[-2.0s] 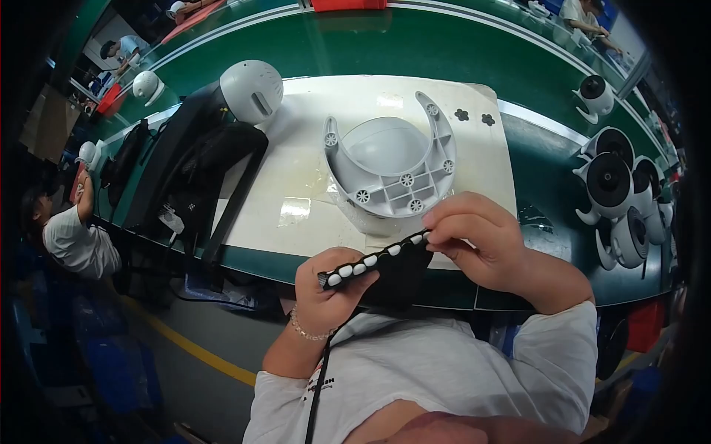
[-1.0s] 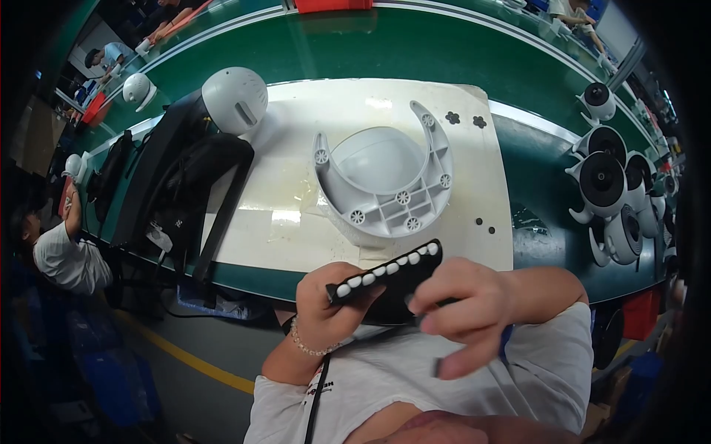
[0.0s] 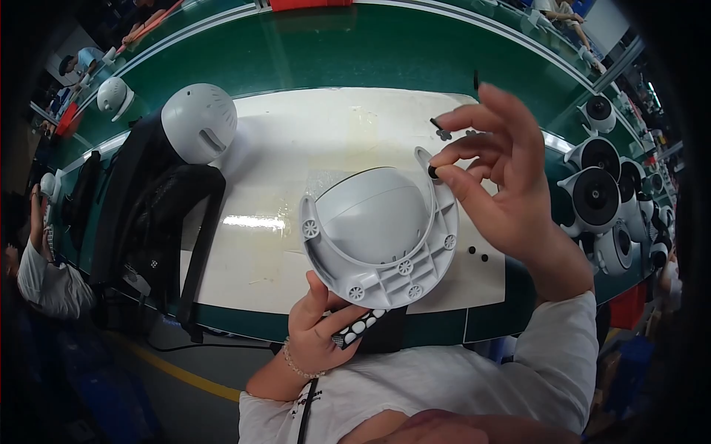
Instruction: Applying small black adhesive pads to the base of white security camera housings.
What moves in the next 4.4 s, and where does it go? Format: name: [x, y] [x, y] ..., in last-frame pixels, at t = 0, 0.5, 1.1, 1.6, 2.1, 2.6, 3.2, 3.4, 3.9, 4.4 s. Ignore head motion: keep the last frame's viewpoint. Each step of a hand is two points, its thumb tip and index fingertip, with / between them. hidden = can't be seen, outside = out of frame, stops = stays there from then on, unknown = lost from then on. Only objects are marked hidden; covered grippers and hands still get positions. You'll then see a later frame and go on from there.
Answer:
black adhesive pad sheet: [378, 330] [374, 327] [376, 325] [376, 324] [369, 324] [368, 342] [373, 352] [374, 350] [376, 346] [376, 356]
small round black pad: [435, 123] [453, 242] [447, 242] stops
small round black pad: [475, 79] [487, 159] [459, 233] [400, 265] [402, 252] [401, 258] [399, 267] stops
left hand: [355, 318]/[367, 301] [360, 314]/[356, 297] [363, 304]/[361, 293] [365, 307]/[363, 297] [357, 311]/[351, 297] [358, 347]/[346, 337] [363, 347]/[350, 328] [364, 350]/[349, 329] [363, 336]/[341, 329] [378, 339]/[364, 333]
right hand: [454, 175]/[476, 82] [465, 248]/[486, 159] [467, 268]/[456, 249] [414, 268]/[417, 260] [407, 315]/[406, 265] [406, 305]/[401, 243] [409, 350]/[403, 328] [414, 338]/[404, 327] [424, 343]/[425, 349] [403, 351]/[414, 357]

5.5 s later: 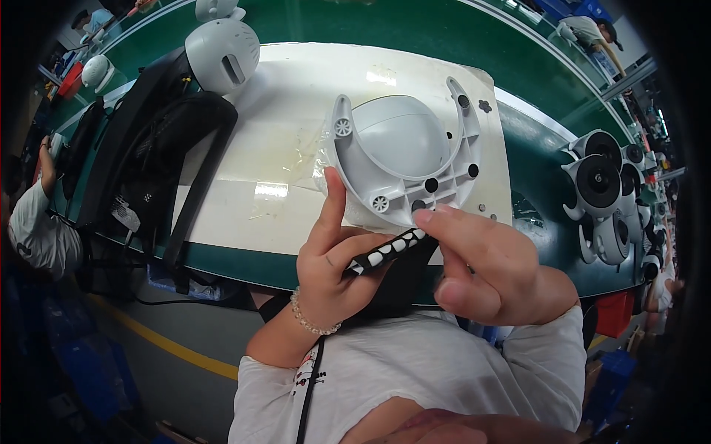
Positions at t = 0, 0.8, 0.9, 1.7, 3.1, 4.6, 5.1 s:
black adhesive pad sheet: [396, 266] [396, 265] [396, 265] [400, 264] [307, 249] [371, 281] [379, 281]
white camera housing: [402, 158] [401, 155] [401, 155] [417, 163] [524, 51] stops
small round black pad: [419, 205] [377, 204] [377, 204] [402, 204] hidden hidden hidden
small round black pad: hidden [409, 119] [406, 121] [349, 130] hidden hidden hidden
left hand: [381, 251]/[387, 231] [386, 251]/[388, 232] [386, 251]/[389, 233] [395, 252]/[389, 234] [293, 252]/[275, 204] [362, 291]/[345, 269] [364, 285]/[347, 278]
right hand: [439, 259]/[425, 253] [401, 206]/[413, 112] [402, 207]/[413, 113] [372, 128]/[367, 119] [413, 37]/[425, 37] [451, 257]/[480, 212] [441, 266]/[449, 264]

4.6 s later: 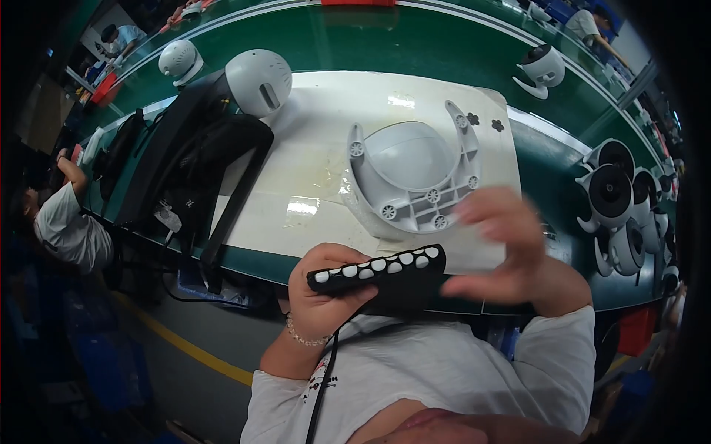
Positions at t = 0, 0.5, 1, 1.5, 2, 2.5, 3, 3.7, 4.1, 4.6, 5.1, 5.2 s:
black adhesive pad sheet: [387, 281] [393, 281] [394, 277] [408, 275] [404, 276] [403, 276] [402, 276] [404, 272] [401, 275] [394, 282] stops
small round black pad: hidden hidden hidden hidden [459, 90] [484, 178] [474, 191] hidden hidden [468, 190] [460, 193] [463, 194]
small round black pad: hidden hidden [423, 281] [471, 136] [484, 57] [511, 121] [496, 179] [432, 201] [432, 201] stops
small round black pad: hidden hidden hidden hidden hidden hidden hidden hidden hidden hidden [409, 307] [418, 328]
left hand: [378, 290]/[364, 269] [381, 285]/[366, 278] [384, 285]/[373, 277] [391, 286]/[379, 274] [393, 267]/[392, 247] [390, 264]/[389, 246] [390, 255]/[386, 238] [393, 256]/[390, 240] [393, 258]/[387, 242] [389, 276]/[385, 259] [380, 282]/[382, 263] [379, 284]/[384, 265]
right hand: [454, 258]/[473, 215] [447, 268]/[453, 264] [437, 290]/[430, 294] [471, 263]/[494, 240] [475, 131]/[486, 55] [494, 185]/[513, 115] [484, 212]/[494, 179] [443, 207]/[446, 202] [439, 250]/[449, 206] [412, 279]/[406, 273] [408, 303]/[403, 309] [401, 318]/[404, 326]

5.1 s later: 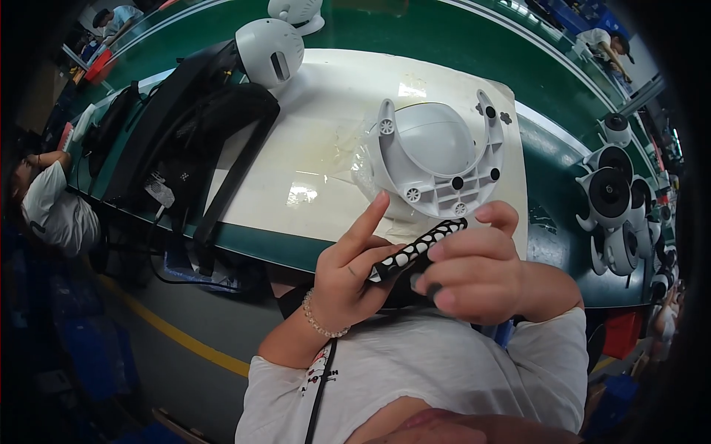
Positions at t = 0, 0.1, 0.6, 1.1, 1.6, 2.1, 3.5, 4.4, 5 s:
black adhesive pad sheet: [411, 264] [405, 266] [419, 255] [425, 259] [422, 259] [419, 260] [420, 255] [392, 246] [406, 257]
white camera housing: [435, 158] [439, 158] [439, 158] [442, 155] [437, 154] [428, 153] [439, 145] [602, 103] [602, 103]
white camera housing: [295, 9] [295, 9] [295, 9] [295, 9] [295, 9] [295, 9] [295, 9] [453, 23] [436, 153]
small round black pad: [417, 282] [413, 283] [491, 204] [451, 213] [448, 202] [414, 199] hidden hidden hidden
small round black pad: [433, 291] [446, 312] [525, 186] [505, 171] [484, 155] [432, 184] hidden hidden hidden
left hand: [392, 265]/[398, 245] [390, 268]/[400, 247] [406, 251]/[397, 235] [413, 249]/[407, 234] [413, 246]/[407, 229] [414, 249]/[413, 230] [402, 255]/[390, 242] [376, 244]/[369, 227] [387, 255]/[388, 225]
right hand: [430, 287]/[429, 292] [425, 302]/[436, 309] [479, 229]/[510, 201] [461, 260]/[450, 253] [462, 212]/[486, 156] [447, 212]/[439, 182] [519, 107]/[503, 109] [425, 57]/[429, 43] [486, 110]/[467, 119]

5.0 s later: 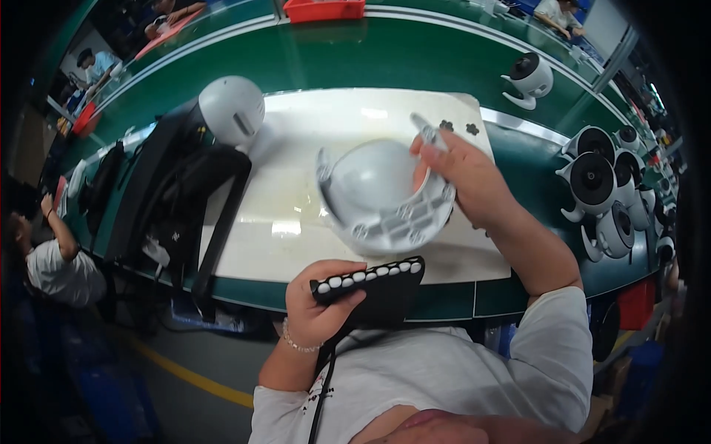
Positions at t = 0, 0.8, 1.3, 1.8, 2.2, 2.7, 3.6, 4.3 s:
black adhesive pad sheet: [378, 291] [387, 296] [394, 297] [398, 290] [399, 286] [400, 286] [395, 286] [392, 289]
small round black pad: hidden hidden hidden [410, 313] [395, 196] [394, 206] [404, 212] [409, 214]
small round black pad: hidden hidden [440, 299] [435, 357] [426, 179] [428, 237] [403, 143] [457, 189]
left hand: [361, 291]/[357, 265] [382, 295]/[362, 286] [388, 297]/[371, 291] [392, 299]/[380, 284] [389, 274]/[381, 262] [379, 273]/[383, 258] [387, 269]/[378, 257] [385, 268]/[375, 260]
right hand: [430, 140]/[416, 149] [430, 282]/[434, 278] [432, 301]/[436, 300] [426, 338]/[434, 336] [435, 235]/[427, 182] [433, 250]/[411, 222] [421, 216]/[412, 139] [462, 200]/[464, 186]

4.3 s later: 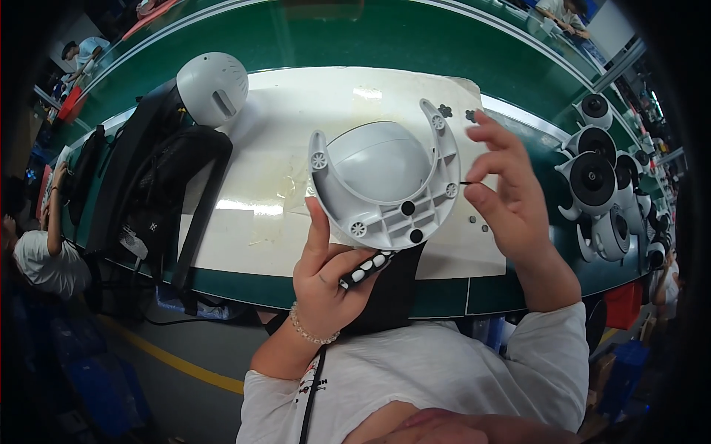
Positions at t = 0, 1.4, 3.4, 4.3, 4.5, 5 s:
black adhesive pad sheet: [383, 285] [377, 301] [375, 288] [390, 279] stops
small round black pad: [464, 183] [451, 191] hidden hidden hidden hidden
small round black pad: hidden hidden [369, 242] [387, 222] stops
small round black pad: hidden hidden [384, 205] [357, 175] [328, 167] [324, 164]
small round black pad: hidden hidden [429, 176] [378, 88] [321, 75] [343, 129]
left hand: [376, 262]/[366, 254] [368, 295]/[344, 287] [373, 280]/[353, 267] [384, 262]/[365, 252] stops
right hand: [466, 195]/[470, 179] [437, 300]/[453, 265] [404, 254]/[406, 217] [380, 179]/[362, 83] [346, 166]/[325, 70] [383, 185]/[335, 134]

